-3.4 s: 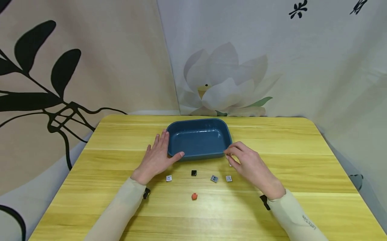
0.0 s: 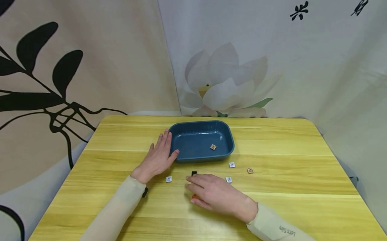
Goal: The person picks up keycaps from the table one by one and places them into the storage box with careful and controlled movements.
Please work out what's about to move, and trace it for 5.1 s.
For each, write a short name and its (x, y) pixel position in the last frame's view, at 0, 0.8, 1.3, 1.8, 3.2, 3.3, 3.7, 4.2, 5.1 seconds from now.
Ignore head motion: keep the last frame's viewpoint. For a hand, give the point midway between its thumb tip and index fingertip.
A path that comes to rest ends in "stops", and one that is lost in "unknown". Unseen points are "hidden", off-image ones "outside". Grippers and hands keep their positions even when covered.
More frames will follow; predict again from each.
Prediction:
orange keycap: (195, 197) hidden hidden hidden (206, 143) (206, 142) (206, 142) (206, 145) (206, 149)
right hand: (185, 193) (188, 199) (192, 199) (194, 187) (201, 145) (201, 144) (199, 144) (200, 143) (227, 142)

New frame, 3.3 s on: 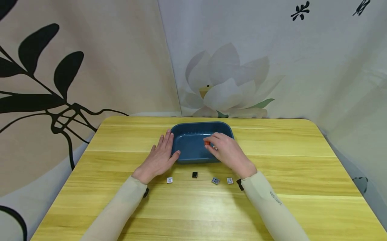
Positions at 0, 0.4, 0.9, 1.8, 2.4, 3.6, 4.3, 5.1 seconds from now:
right hand: (201, 145) (200, 145) (200, 144) (228, 143) (240, 153) (243, 168) (244, 172) (246, 169)

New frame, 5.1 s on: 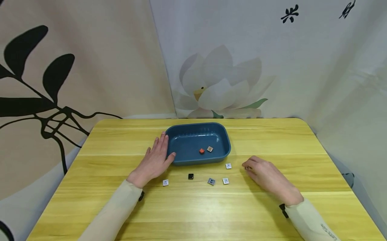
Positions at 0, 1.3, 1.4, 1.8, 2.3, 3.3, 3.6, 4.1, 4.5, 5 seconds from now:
tan keycap: (247, 168) (224, 147) (223, 145) (214, 141) (207, 142) (206, 145) stops
right hand: (241, 169) (218, 148) (215, 147) (207, 143) (200, 144) (197, 143) (200, 139) (208, 144) (211, 151) (211, 161)

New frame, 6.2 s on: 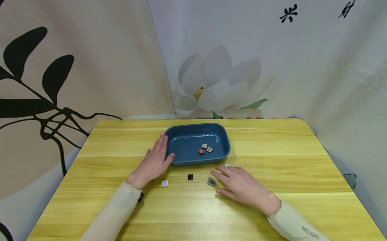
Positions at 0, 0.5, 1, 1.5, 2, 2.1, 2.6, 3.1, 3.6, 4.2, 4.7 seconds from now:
white keycap: (225, 182) (224, 183) (224, 178) (225, 174) (225, 170) (225, 168) (223, 153) (217, 140) (211, 140) (209, 142) (208, 144)
right hand: (210, 181) (218, 183) (219, 184) (222, 181) (222, 174) (221, 171) (218, 155) (210, 142) (204, 141) stops

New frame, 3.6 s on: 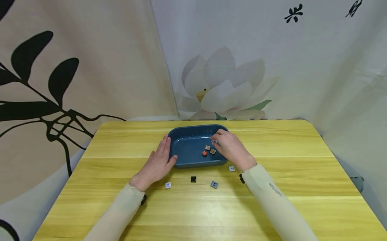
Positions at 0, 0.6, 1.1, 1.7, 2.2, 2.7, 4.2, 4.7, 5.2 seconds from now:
white keycap: (232, 169) (232, 169) (232, 169) (232, 169) (232, 169) (232, 169) hidden (237, 167) (234, 158)
right hand: (207, 142) (206, 143) (207, 141) (217, 146) (227, 158) (227, 168) (229, 174) (233, 169) (229, 161)

